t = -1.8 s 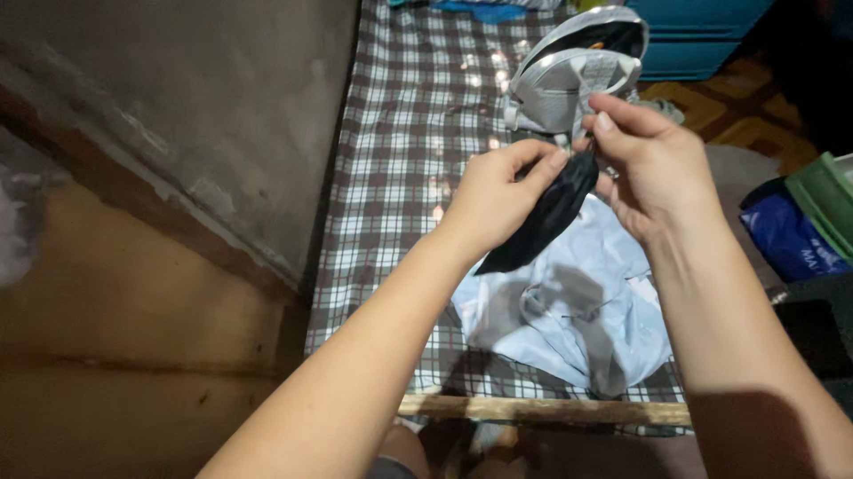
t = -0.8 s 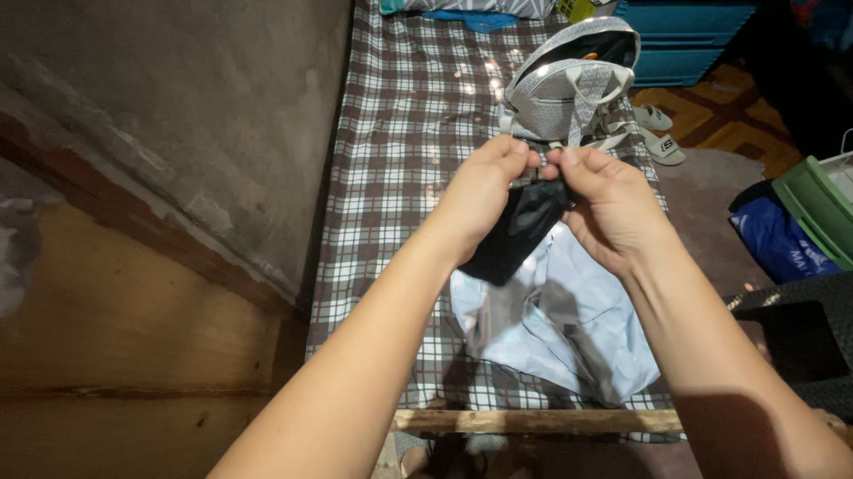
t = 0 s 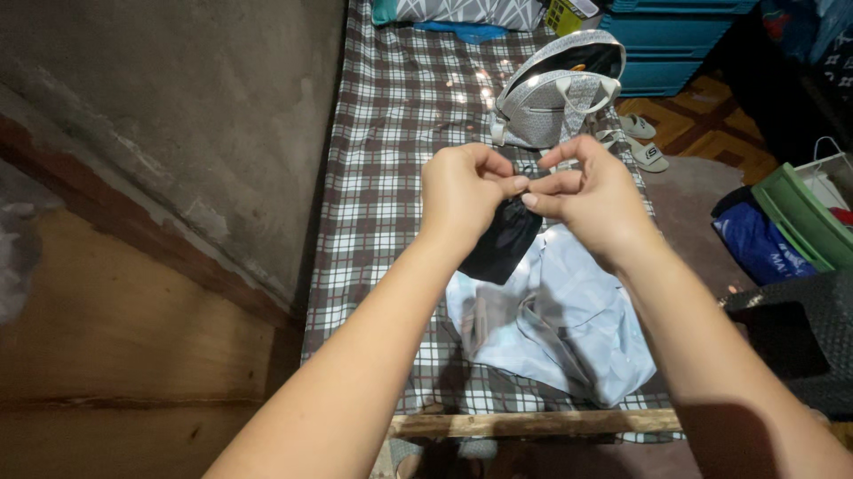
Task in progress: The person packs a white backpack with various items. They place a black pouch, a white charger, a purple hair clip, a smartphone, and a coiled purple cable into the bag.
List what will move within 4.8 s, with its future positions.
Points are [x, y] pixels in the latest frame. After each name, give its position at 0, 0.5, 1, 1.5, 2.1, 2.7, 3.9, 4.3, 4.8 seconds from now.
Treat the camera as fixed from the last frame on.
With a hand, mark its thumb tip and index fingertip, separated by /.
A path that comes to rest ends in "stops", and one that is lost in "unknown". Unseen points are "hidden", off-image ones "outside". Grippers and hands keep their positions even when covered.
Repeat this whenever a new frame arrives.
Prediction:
black drawstring pouch: [507, 237] [505, 237] [481, 229] [485, 191] [561, 124] [561, 137] [377, 277] [363, 338] [393, 346]
white backpack with black lining: [557, 93] [557, 93] [557, 93] [557, 93] [581, 70] [573, 86] [375, 219] [381, 290] [408, 298]
left hand: [519, 184]/[503, 176] [520, 184]/[516, 190] [480, 167]/[490, 174] [496, 149]/[491, 152] [539, 86]/[533, 101] [538, 102]/[536, 118] [315, 202]/[330, 222] [323, 265]/[321, 289] [383, 271]/[362, 283]
right hand: [534, 200]/[545, 166] [530, 180]/[546, 163] [493, 173]/[489, 159] [532, 153]/[540, 143] [575, 107]/[589, 86] [574, 92]/[573, 100] [417, 238]/[415, 213] [417, 319]/[412, 294] [409, 300]/[410, 290]

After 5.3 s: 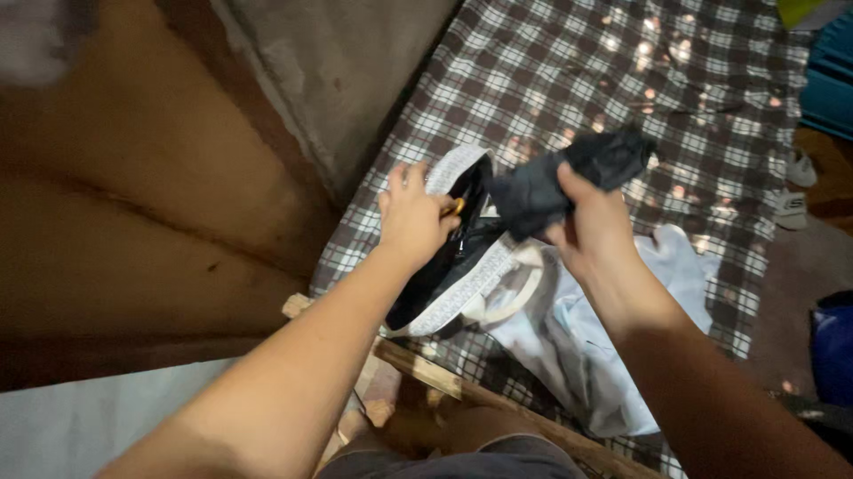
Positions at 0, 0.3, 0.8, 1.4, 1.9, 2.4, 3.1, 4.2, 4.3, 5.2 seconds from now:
black drawstring pouch: [566, 182] [521, 169] [479, 178] [447, 203] hidden hidden hidden hidden hidden hidden
white backpack with black lining: [453, 250] [449, 250] [435, 236] [434, 240] [434, 238] [441, 251] [385, 279] hidden hidden hidden
left hand: [455, 228]/[453, 208] [441, 224]/[444, 203] [399, 238]/[410, 217] [385, 247]/[398, 229] [377, 238]/[394, 218] [402, 254]/[415, 227] [282, 262]/[291, 235] outside outside outside
right hand: [565, 166]/[563, 157] [528, 155]/[520, 154] [486, 157]/[481, 157] [436, 215]/[448, 203] [431, 185]/[443, 171] [512, 232]/[526, 220] [270, 232]/[275, 208] outside outside outside

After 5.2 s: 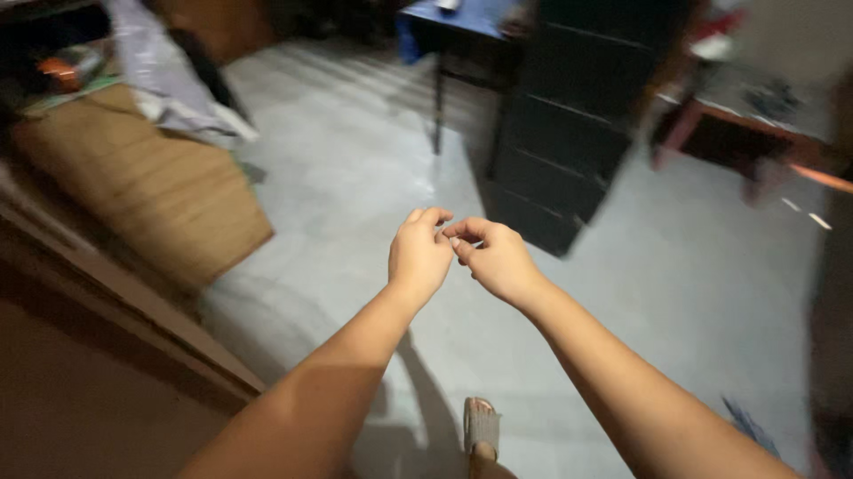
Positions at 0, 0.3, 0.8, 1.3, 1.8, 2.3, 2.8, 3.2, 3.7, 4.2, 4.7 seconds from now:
left hand: [439, 235]/[446, 218] [374, 123]/[372, 113] [239, 66]/[237, 60] [123, 6]/[120, 1] outside outside outside outside outside outside outside
right hand: [455, 244]/[447, 239] [392, 121]/[380, 110] [264, 63]/[252, 60] outside/[131, 1] outside outside outside outside outside outside [244, 35]/[240, 37]

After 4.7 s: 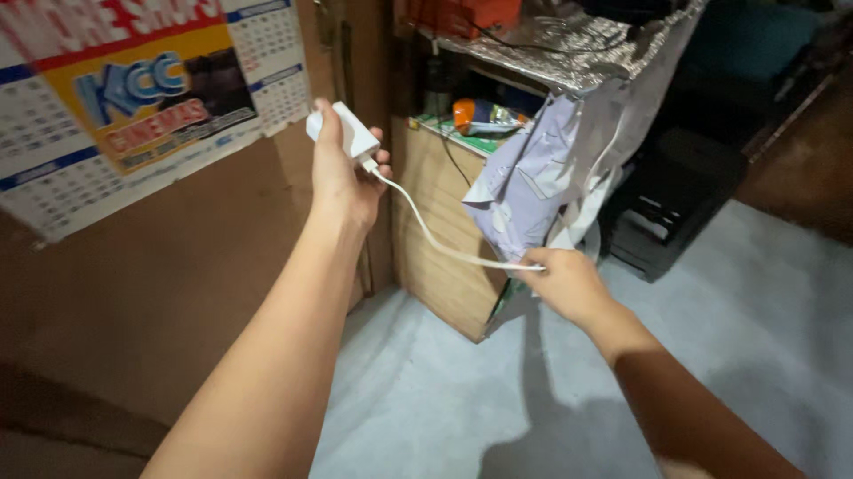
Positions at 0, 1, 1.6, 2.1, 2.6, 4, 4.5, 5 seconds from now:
white charger with cable: [346, 136] outside hidden hidden hidden hidden hidden hidden
left hand: [321, 106]/[353, 121] outside unknown
right hand: [517, 275]/[524, 268] outside unknown

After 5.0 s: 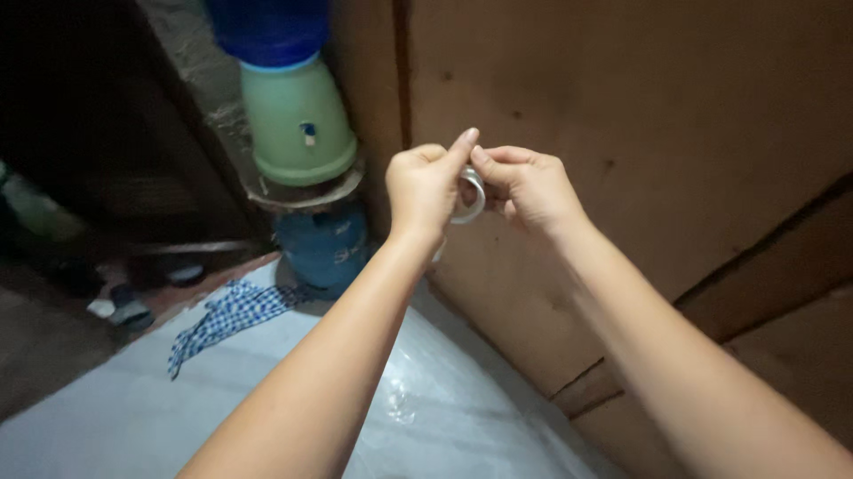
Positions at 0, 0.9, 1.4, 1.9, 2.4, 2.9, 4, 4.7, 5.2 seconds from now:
white charger with cable: [461, 206] [408, 61] [448, 42] [478, 4] [469, 0] outside [426, 25] [413, 32] [400, 57]
brown wooden door: [586, 180] [535, 95] [557, 81] [586, 49] [573, 28] hidden hidden hidden hidden
left hand: [473, 131]/[465, 179] [406, 20]/[402, 48] [450, 5]/[444, 31] outside outside outside/[427, 8] [395, 61]/[381, 51] [400, 60]/[392, 56] [402, 57]/[392, 51]
right hand: [479, 156]/[470, 165] [433, 44]/[437, 38] [458, 16]/[458, 6] outside/[478, 9] [476, 11]/[465, 22] outside [423, 21]/[422, 28] [410, 29]/[411, 37] [394, 55]/[398, 60]

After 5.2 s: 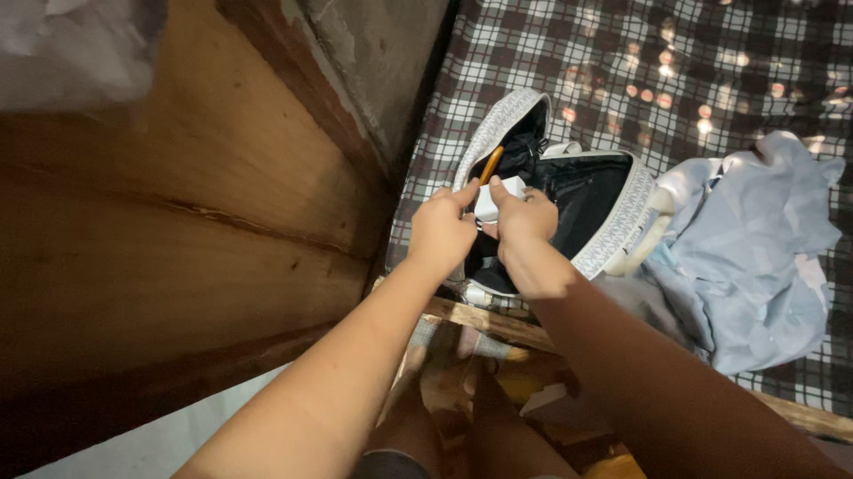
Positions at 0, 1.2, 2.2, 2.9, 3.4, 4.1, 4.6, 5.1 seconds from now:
white backpack with black lining: [553, 206] [551, 207] [552, 209] [540, 208] [572, 231] [583, 222] stops
left hand: [467, 219]/[476, 181] [472, 194]/[475, 181] [491, 175]/[484, 175] [473, 190]/[445, 138] [539, 249]/[524, 203] [590, 206]/[585, 138] outside outside
right hand: [498, 180]/[508, 190] [492, 186]/[502, 187] [462, 207]/[470, 201] [586, 227]/[668, 200] [620, 245]/[673, 239] [629, 269]/[676, 233] outside outside

